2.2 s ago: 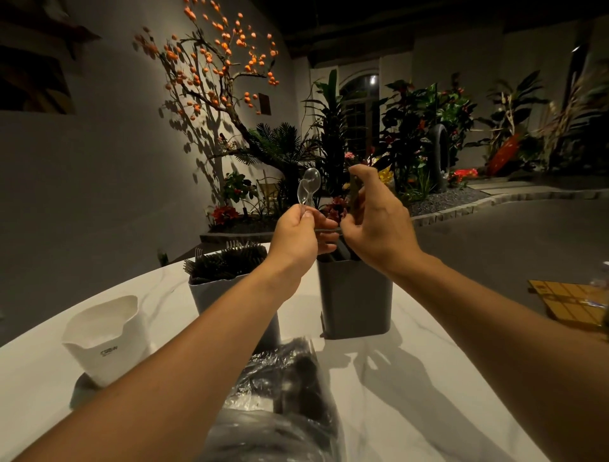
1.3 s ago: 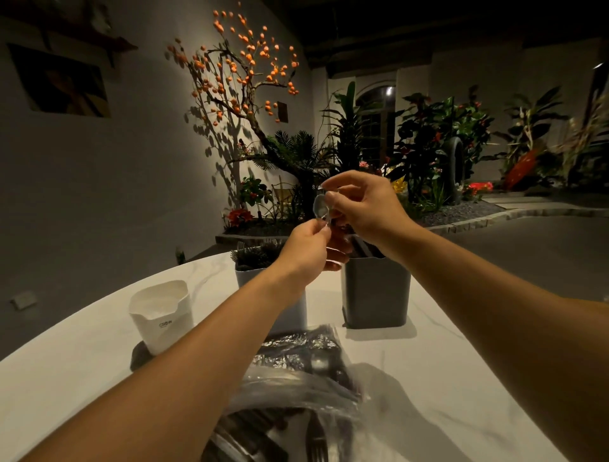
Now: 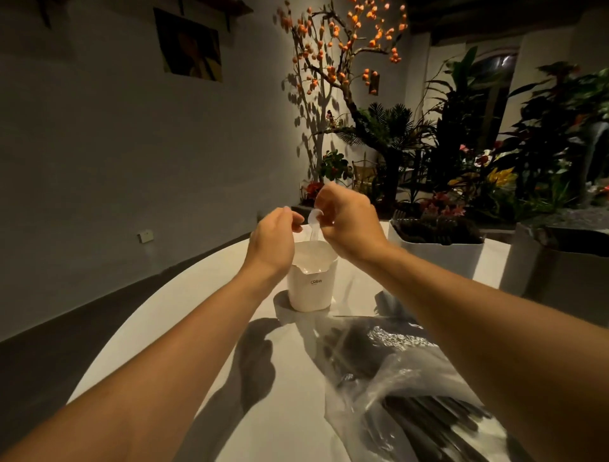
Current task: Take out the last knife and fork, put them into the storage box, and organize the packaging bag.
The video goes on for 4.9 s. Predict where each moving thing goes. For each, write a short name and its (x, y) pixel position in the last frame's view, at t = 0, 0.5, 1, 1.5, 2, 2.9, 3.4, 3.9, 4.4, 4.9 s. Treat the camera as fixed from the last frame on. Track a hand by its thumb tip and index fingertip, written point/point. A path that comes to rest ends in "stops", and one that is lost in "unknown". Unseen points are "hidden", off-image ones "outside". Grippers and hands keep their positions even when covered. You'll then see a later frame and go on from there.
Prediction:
bunch of dark plastic knives: hidden hidden hidden (451, 405) (443, 413) (460, 397) (496, 394) (504, 378) (451, 348) (423, 358)
left hand: (283, 210)/(303, 221) (309, 225)/(323, 233) (486, 341)/(489, 384) (430, 392)/(470, 326) (427, 405)/(440, 368) (444, 410)/(453, 369) (485, 414)/(517, 392) (512, 411)/(487, 374) (463, 360)/(484, 343) (411, 336)/(422, 327)
right hand: (319, 219)/(317, 206) (341, 246)/(333, 240) (486, 382)/(508, 421) (440, 437)/(451, 401) (452, 423)/(438, 390) (471, 439)/(470, 398) (494, 422)/(499, 382) (500, 404)/(531, 353) (473, 416)/(463, 363) (460, 416)/(438, 421)

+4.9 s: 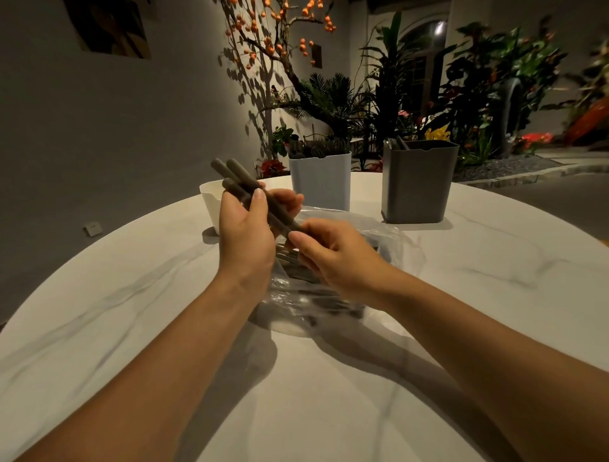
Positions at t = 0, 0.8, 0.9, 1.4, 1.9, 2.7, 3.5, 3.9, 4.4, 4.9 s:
bunch of dark plastic knives: (264, 202) (315, 233) (313, 234) (313, 214) (326, 188) (426, 77) (405, 138) hidden hidden hidden
left hand: (254, 188)/(262, 182) (307, 242)/(304, 243) (308, 245)/(307, 242) (318, 206)/(332, 228) (332, 191)/(347, 196) (405, 78)/(426, 94) (390, 109)/(405, 116) (374, 96)/(385, 106) (300, 257)/(306, 239) (327, 296)/(305, 217)
right hand: (290, 234)/(282, 244) (340, 188)/(323, 207) (334, 190)/(319, 207) (327, 199)/(320, 183) (330, 174)/(334, 126) (442, 47)/outside (426, 130)/(403, 118) (389, 105)/(388, 113) (358, 268)/(357, 261) (303, 271)/(307, 255)

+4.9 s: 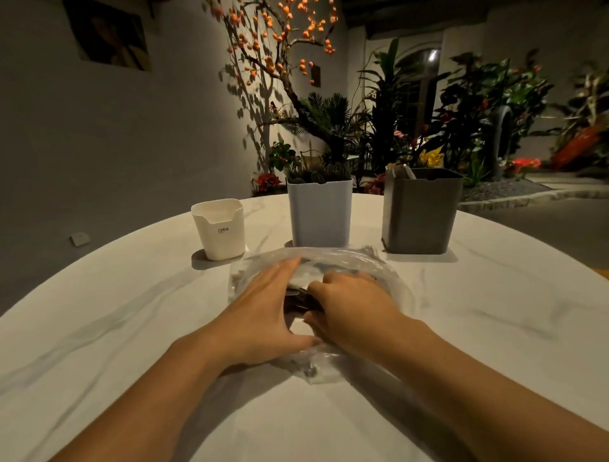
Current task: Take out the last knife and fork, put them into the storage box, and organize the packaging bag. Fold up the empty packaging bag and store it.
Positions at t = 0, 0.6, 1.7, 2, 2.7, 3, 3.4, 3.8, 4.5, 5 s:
bunch of dark plastic knives: (301, 299) (303, 303) (296, 268) (261, 248) (267, 257) (287, 244) (291, 270) (287, 256) (299, 289) (305, 245)
left hand: (325, 341)/(302, 250) (295, 314)/(306, 280) (290, 287)/(293, 257) (267, 233)/(287, 235) (257, 241)/(280, 240) (263, 242)/(262, 243) (284, 280)/(274, 281) (299, 255)/(308, 282) (300, 257)/(330, 315) (312, 218)/(326, 257)
right hand: (299, 309)/(304, 290) (307, 308)/(318, 302) (297, 281)/(289, 248) (316, 259)/(301, 251) (310, 272)/(299, 272) (326, 257)/(314, 256) (316, 266)/(304, 270) (321, 255)/(314, 248) (320, 250)/(316, 229) (318, 205)/(319, 148)

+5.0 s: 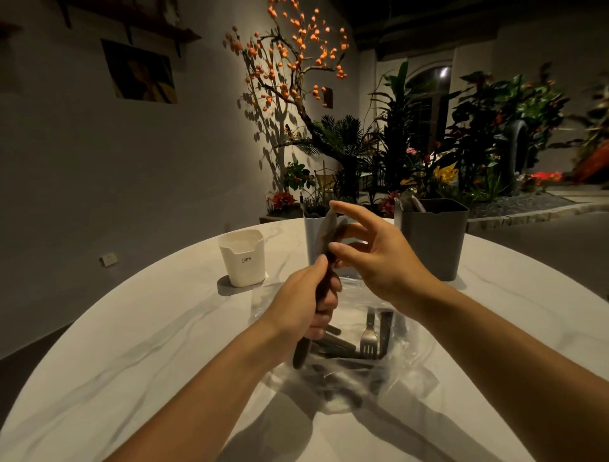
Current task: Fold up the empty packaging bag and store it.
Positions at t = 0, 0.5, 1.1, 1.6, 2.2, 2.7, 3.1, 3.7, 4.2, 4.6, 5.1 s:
bunch of dark plastic knives: (322, 281) (326, 243) (419, 155) (419, 196) hidden hidden hidden hidden hidden hidden hidden
pair of dark plastic forks: hidden hidden hidden hidden hidden hidden (335, 347) (316, 309) (318, 290) (299, 291) (295, 286)
left hand: (327, 257)/(340, 293) (328, 217)/(352, 247) (420, 159)/(424, 165) (405, 176)/(413, 170) (360, 190)/(364, 200) (347, 358)/(349, 337) (332, 362)/(331, 337) (334, 333)/(337, 320) (326, 296)/(339, 291) (296, 284)/(318, 284) (294, 282)/(312, 285)
right hand: (332, 246)/(332, 197) (336, 214)/(332, 177) (428, 137)/(427, 89) (423, 196)/(411, 178) (373, 243)/(375, 254) (379, 362)/(348, 340) (350, 349)/(334, 334) (315, 340)/(307, 307) (330, 295)/(323, 286) (330, 296)/(330, 291) (335, 308)/(329, 294)

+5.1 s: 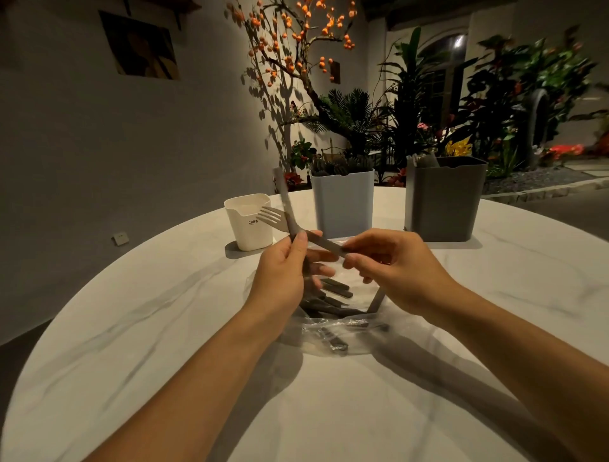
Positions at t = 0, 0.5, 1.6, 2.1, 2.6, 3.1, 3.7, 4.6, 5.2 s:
pair of dark plastic forks: (304, 236) (329, 228) (320, 242) (315, 231) (323, 226) (351, 168) (347, 94) hidden hidden
left hand: (303, 232)/(322, 236) (317, 237)/(322, 238) (306, 241)/(320, 245) (303, 219)/(307, 223) (325, 216)/(336, 213) (354, 166)/(365, 162) (317, 71)/(347, 103) (311, 132)/(322, 148) (324, 295)/(340, 286)
right hand: (347, 257)/(340, 244) (373, 234)/(361, 233) (367, 234)/(381, 210) (324, 251)/(329, 248) (333, 206)/(333, 186) (354, 126)/(340, 100) (351, 47)/(349, 29) (346, 158)/(346, 162) (342, 315)/(340, 291)

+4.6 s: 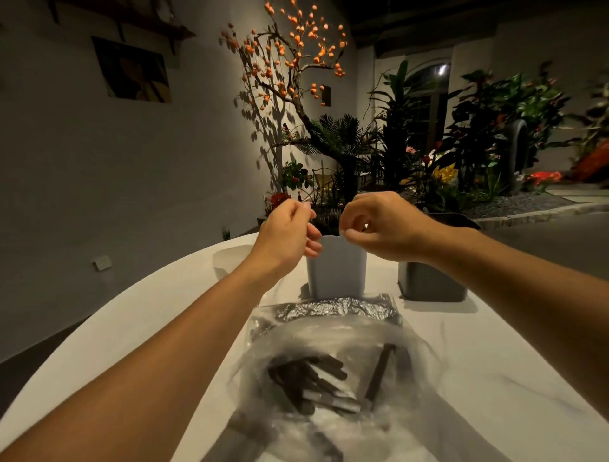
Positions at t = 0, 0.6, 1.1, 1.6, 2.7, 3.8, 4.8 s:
bunch of dark plastic forks: hidden hidden (326, 380) (343, 395) (337, 347) (296, 341) (334, 358)
left hand: (304, 203)/(315, 218) (316, 380)/(334, 368) (328, 386)/(343, 374) (322, 393)/(331, 387) (329, 359)/(352, 343) (287, 315)/(307, 308) (337, 371)/(328, 358)
right hand: (340, 231)/(340, 234) (336, 407)/(333, 372) (321, 387)/(327, 364) (366, 412)/(338, 381) (335, 364)/(336, 346) (313, 370)/(303, 368) (335, 358)/(327, 360)

